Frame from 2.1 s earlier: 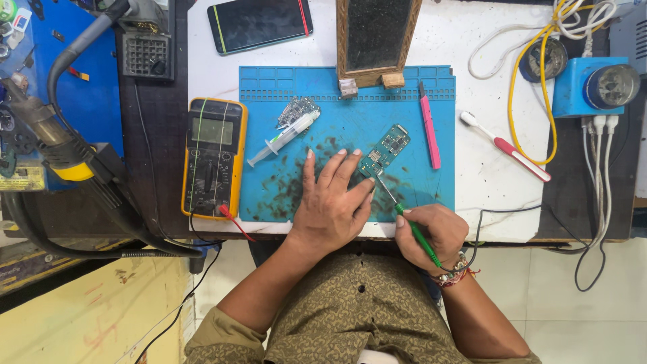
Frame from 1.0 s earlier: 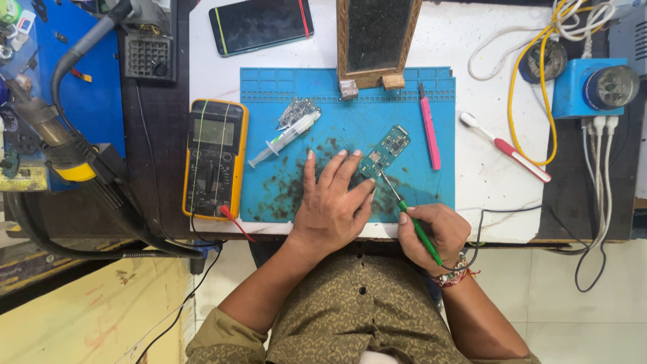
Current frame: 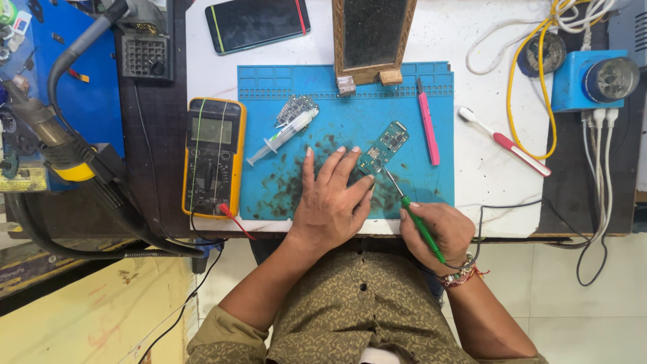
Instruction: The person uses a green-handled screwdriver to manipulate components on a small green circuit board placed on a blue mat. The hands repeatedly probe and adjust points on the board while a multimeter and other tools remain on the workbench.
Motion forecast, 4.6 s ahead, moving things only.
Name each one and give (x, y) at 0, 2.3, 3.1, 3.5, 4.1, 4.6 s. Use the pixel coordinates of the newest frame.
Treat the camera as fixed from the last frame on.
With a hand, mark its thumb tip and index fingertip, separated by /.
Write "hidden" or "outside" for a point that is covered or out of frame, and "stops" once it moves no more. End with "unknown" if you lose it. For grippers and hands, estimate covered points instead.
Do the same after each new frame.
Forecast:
green-handled screwdriver-like tool: (414, 216) (411, 218) (411, 218) (411, 216) (412, 216) (406, 195)
right hand: (406, 211)/(414, 205) (400, 212)/(408, 209) (401, 211)/(408, 208) (401, 211)/(408, 208) (404, 212)/(410, 209) (395, 191)/(400, 161)

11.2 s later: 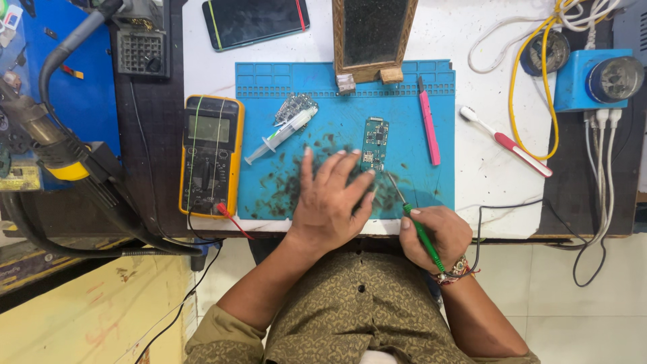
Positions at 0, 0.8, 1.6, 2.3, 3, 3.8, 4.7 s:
green-handled screwdriver-like tool: (414, 220) (407, 220) (406, 220) (407, 218) (419, 207) (425, 200) (417, 215)
left hand: (371, 195)/(367, 170) (368, 202)/(365, 181) (368, 202)/(368, 181) (368, 202)/(368, 181) (367, 201)/(354, 164) (370, 206)/(371, 180) (370, 206)/(372, 179)
right hand: (407, 214)/(414, 211) (398, 216)/(408, 213) (398, 215)/(406, 212) (398, 215)/(406, 211) (406, 205)/(409, 191) (420, 202)/(422, 185) (406, 207)/(415, 206)

